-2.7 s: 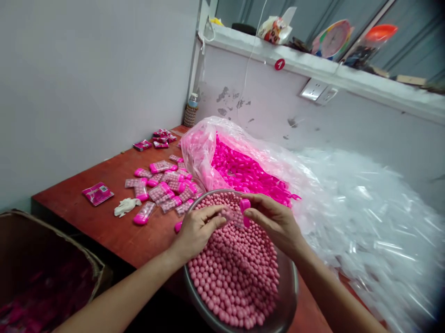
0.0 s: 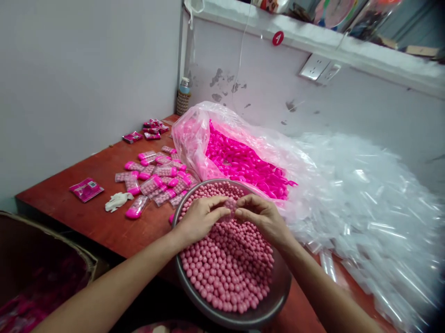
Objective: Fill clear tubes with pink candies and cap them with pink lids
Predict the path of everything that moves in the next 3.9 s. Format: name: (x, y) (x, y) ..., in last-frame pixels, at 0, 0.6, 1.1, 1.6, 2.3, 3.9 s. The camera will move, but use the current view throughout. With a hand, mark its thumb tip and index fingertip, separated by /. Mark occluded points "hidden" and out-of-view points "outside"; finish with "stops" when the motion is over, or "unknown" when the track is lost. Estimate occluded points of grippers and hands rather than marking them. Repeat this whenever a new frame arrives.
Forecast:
clear tube of pink candies: (230, 208) (214, 207) (214, 202) (214, 204) (212, 200) (208, 222)
pink flip lid: hidden hidden hidden hidden (229, 182) (222, 217)
left hand: (230, 209)/(237, 203) (217, 204)/(223, 198) (215, 203)/(222, 199) (215, 207)/(222, 201) (212, 203)/(218, 194) (213, 220)/(222, 211)
right hand: (238, 210)/(238, 207) (243, 173)/(239, 171) (228, 151)/(230, 149) (228, 152)/(230, 149) (233, 180)/(228, 177) (225, 212)/(212, 215)

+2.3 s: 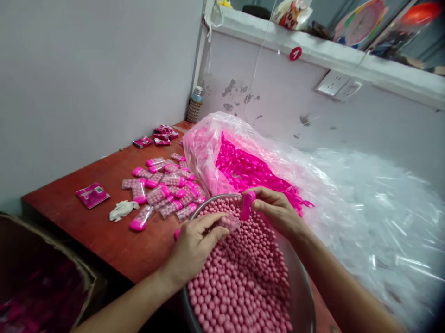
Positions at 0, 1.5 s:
clear tube of pink candies: (227, 224) (224, 252)
pink flip lid: (247, 204) (239, 248)
left hand: (226, 227)/(233, 217) (228, 249)/(239, 239)
right hand: (251, 203)/(245, 198) (244, 243)/(228, 244)

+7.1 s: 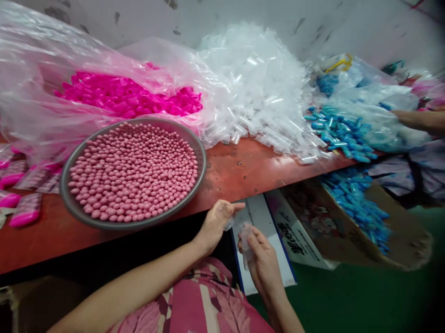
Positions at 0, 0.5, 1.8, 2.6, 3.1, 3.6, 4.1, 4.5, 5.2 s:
bunch of clear plastic tubes: (242, 236) (228, 241) (235, 230) (222, 276) (216, 270) (210, 265) (208, 241) (160, 153) (154, 160)
left hand: (228, 204)/(231, 209) (232, 209)/(227, 205) (241, 230)/(236, 210) (220, 309)/(225, 277) (216, 296)/(215, 239) (214, 287)/(211, 236) (203, 320)/(175, 187) (92, 176)/(85, 152) (96, 179)/(100, 161)
right hand: (246, 236)/(243, 229) (232, 238)/(230, 243) (248, 236)/(249, 231) (216, 305)/(211, 241) (211, 290)/(208, 244) (200, 293)/(210, 234) (192, 240)/(199, 196) (160, 155)/(159, 157) (158, 171)/(149, 173)

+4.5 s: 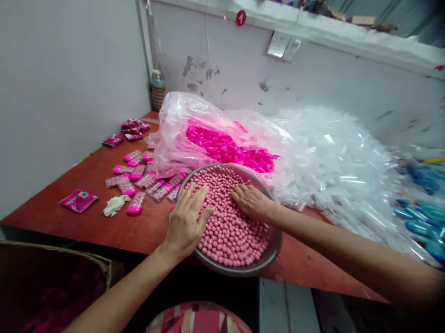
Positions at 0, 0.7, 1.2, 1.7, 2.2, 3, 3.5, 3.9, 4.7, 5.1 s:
bunch of clear plastic tubes: (238, 196) (231, 200) (226, 204) (230, 194) (228, 189) hidden hidden hidden hidden hidden
pink flip lid: hidden hidden hidden hidden hidden hidden hidden hidden (226, 186) (230, 201)
left hand: (211, 207)/(208, 186) (209, 209)/(210, 194) (209, 208)/(208, 190) (219, 198)/(224, 185) (219, 189)/(222, 182) (224, 194)/(230, 187) (226, 195)/(233, 194) (217, 188)/(222, 181) (216, 185)/(223, 178) (221, 197)/(230, 189)
right hand: (238, 199)/(234, 199) (232, 212)/(224, 209) (220, 214)/(212, 207) (226, 210)/(224, 196) (227, 199)/(223, 182) (235, 199)/(229, 184) (236, 207)/(233, 204) (247, 151)/(245, 152) (229, 179)/(223, 174) (233, 198)/(228, 193)

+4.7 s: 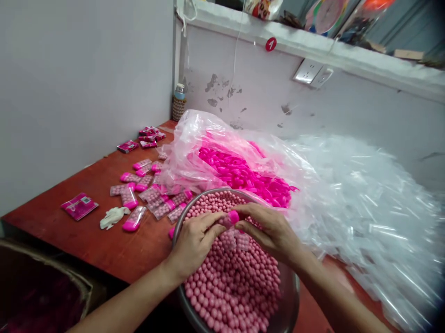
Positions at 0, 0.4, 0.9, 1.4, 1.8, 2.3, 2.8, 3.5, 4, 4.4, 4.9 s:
clear tube of pink candies: (222, 222) (226, 237) (225, 239) (224, 230) (221, 231) (165, 204) (112, 178) stops
pink flip lid: (234, 216) (236, 235) (234, 238) (242, 227) (233, 227) (167, 204) (102, 181) stops
clear tube of pink candies: hidden hidden hidden hidden hidden (229, 231) (231, 227) (227, 231) (225, 225) (221, 218) (221, 226)
left hand: (224, 224)/(233, 216) (228, 242)/(241, 234) (226, 236)/(237, 235) (224, 227)/(234, 220) (222, 230)/(232, 222) (187, 184)/(181, 163) (232, 236)/(241, 226) (228, 230)/(233, 220) (221, 223)/(225, 212) (217, 219)/(220, 207) (226, 233)/(234, 224)
right hand: (241, 222)/(234, 213) (242, 247)/(237, 238) (237, 242)/(228, 231) (254, 227)/(242, 219) (227, 223)/(222, 223) (229, 239)/(226, 223) (235, 238)/(237, 226) (243, 164)/(238, 163) (234, 165)/(234, 161) (238, 165)/(238, 160) (236, 238)/(235, 232)

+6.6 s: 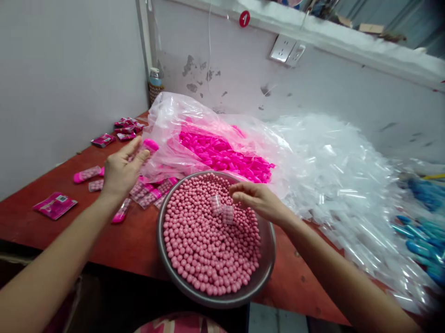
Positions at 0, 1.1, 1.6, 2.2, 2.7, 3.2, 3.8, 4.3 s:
clear tube of pink candies: (139, 153) (107, 172) stops
pink flip lid: (151, 145) (95, 174) stops
clear tube of pink candies: (227, 215) (206, 216) (206, 219) (210, 210) (210, 207) (217, 208) (211, 217) (212, 214)
pink flip lid: hidden hidden hidden (228, 180) (214, 221) (228, 204) (214, 214) (223, 212)
left hand: (151, 152)/(143, 138) (212, 215)/(214, 204) (210, 212)/(211, 203) (208, 207)/(212, 199) (205, 207)/(208, 204) (209, 213)/(217, 206) (206, 218)/(215, 210) (208, 215)/(217, 204)
right hand: (232, 195)/(227, 192) (262, 175)/(257, 177) (259, 161)/(258, 162) (235, 168)/(238, 166) (218, 208)/(215, 197) (228, 208)/(221, 195) (218, 222)/(210, 213) (237, 217)/(223, 202)

